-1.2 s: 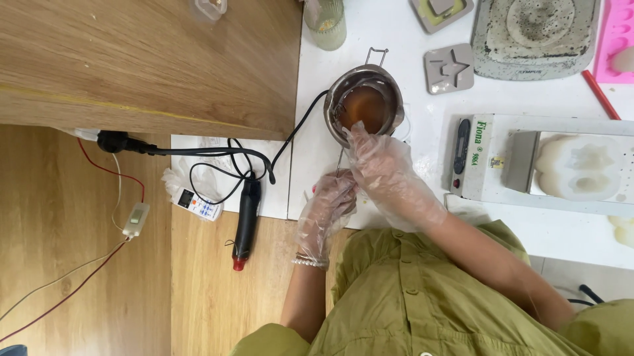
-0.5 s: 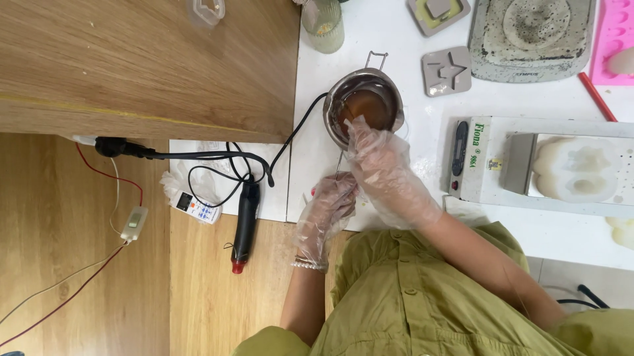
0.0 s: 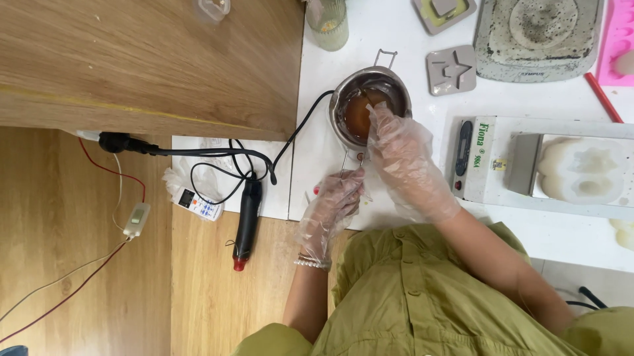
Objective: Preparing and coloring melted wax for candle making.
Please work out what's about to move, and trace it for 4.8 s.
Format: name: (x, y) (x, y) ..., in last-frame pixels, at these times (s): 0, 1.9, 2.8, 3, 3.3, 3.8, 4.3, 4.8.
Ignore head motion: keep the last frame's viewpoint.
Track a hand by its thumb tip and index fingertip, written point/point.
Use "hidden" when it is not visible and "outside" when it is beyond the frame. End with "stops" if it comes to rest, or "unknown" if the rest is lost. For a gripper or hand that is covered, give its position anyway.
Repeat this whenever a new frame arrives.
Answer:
gold stirring spoon: (368, 98) hidden (376, 123) (374, 132) (375, 135) (379, 128) (380, 124) (368, 136)
left hand: (358, 172)/(360, 189) (366, 171)/(366, 185) (367, 176)/(370, 177) (363, 173)/(365, 181) (362, 176)/(366, 186) (370, 181)/(374, 194) (373, 186)/(377, 192) (366, 179)/(372, 191)
right hand: (377, 144)/(373, 116) (398, 176)/(394, 169) (402, 140)/(400, 143) (403, 148)/(398, 141) (397, 142)/(403, 153) (398, 139)/(407, 148) (402, 138)/(409, 148) (404, 158)/(415, 164)

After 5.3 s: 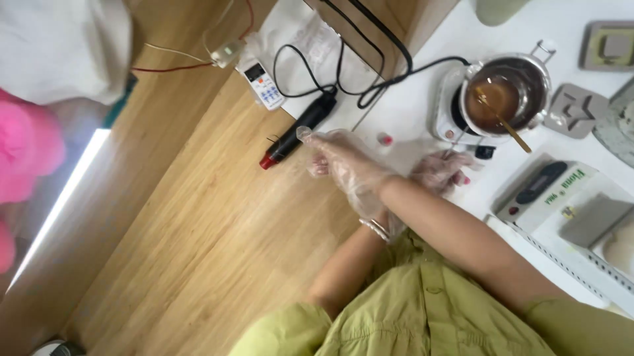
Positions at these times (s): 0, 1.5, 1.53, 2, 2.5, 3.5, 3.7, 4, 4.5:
steel melting pot with wire handle: (504, 96) (469, 108) (468, 108) (477, 116) (484, 120) (490, 118) (488, 118) (488, 115) (482, 120)
black heat gun with red nozzle: (300, 130) (594, 94) (594, 93) hidden hidden (566, 70) (563, 68) (568, 65) (560, 74)
left hand: (464, 160)/(469, 165) (443, 166)/(447, 173) (442, 166)/(447, 173) (448, 168)/(451, 181) (454, 174)/(455, 187) (461, 174)/(461, 187) (458, 174)/(460, 187) (456, 171)/(457, 185) (453, 173)/(454, 187)
right hand: (306, 144)/(314, 151) outside unknown

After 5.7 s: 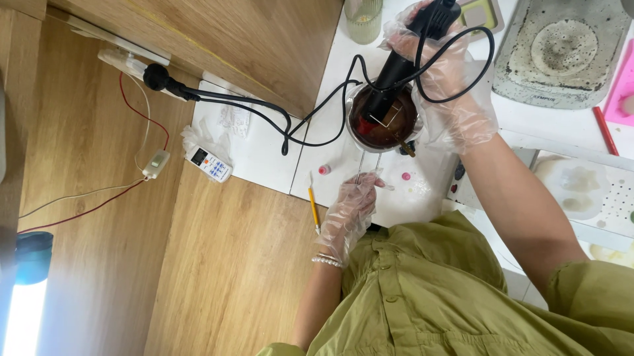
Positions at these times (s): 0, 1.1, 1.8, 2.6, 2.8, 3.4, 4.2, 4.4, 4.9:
black heat gun with red nozzle: (404, 64) (405, 61) (426, 54) (428, 69) (430, 69) (427, 64) (417, 63) (408, 61) (393, 57)
right hand: (397, 41)/(417, 17) (393, 41)/(410, 18) (424, 27)/(449, 11) (436, 42)/(467, 30) (442, 42)/(469, 32) (437, 34)/(466, 19) (414, 29)/(434, 9) (400, 27)/(411, 11) (381, 30)/(389, 19)

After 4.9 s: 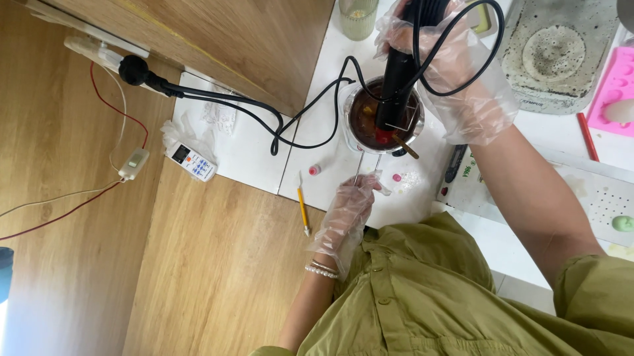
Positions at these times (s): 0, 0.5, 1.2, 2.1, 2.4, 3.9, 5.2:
steel melting pot with wire handle: (384, 116) (383, 118) (385, 123) stops
black heat gun with red nozzle: (402, 62) (383, 67) (346, 75) (338, 79) (342, 74) (366, 98) (391, 72)
right hand: (392, 33)/(399, 21) (369, 44)/(370, 47) (339, 111)/(337, 97) (335, 116)/(335, 102) (335, 109)/(339, 93) (344, 85)/(350, 83) (372, 50)/(381, 42)

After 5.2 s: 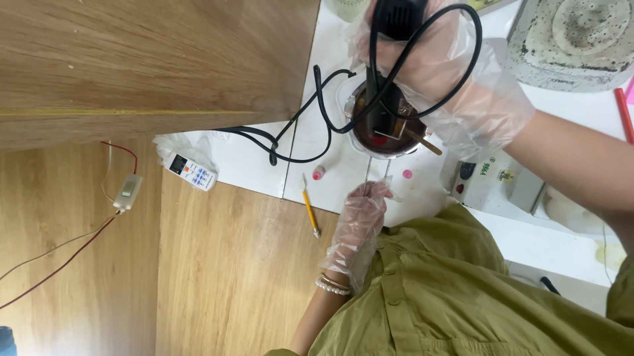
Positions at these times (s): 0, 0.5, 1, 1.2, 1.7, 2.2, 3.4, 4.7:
steel melting pot with wire handle: (387, 120) (394, 120) (395, 130) (392, 133) (392, 151) (374, 144) (379, 117) (376, 108)
gold stirring spoon: (421, 140) (421, 140) (421, 140) (421, 140) (421, 140) (421, 140) (393, 136) (392, 118)
black heat gun with red nozzle: (388, 67) (454, 75) (478, 86) (484, 97) (494, 110) (248, 265) (234, 245) (234, 245)
left hand: (384, 188)/(386, 195) (386, 192)/(388, 201) (389, 198)/(392, 208) (387, 201)/(390, 210) (385, 215)/(386, 227) (372, 211)/(381, 219) (384, 188)/(387, 187) (384, 175)/(388, 184)
right hand: (361, 49)/(372, 37) (470, 30)/(477, 30) (510, 40)/(542, 27) (518, 44)/(540, 42) (568, 58)/(562, 53) (253, 226)/(258, 234) (422, 160)/(445, 174) (409, 147)/(420, 175)

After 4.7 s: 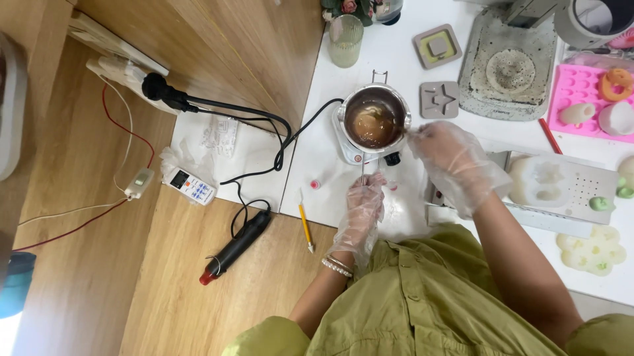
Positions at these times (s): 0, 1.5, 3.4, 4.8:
gold stirring spoon: (388, 125) (386, 129) (394, 113) (390, 129)
right hand: (407, 134)/(415, 161) (402, 138)/(410, 159) (421, 121)/(433, 114) (425, 129)/(436, 124)

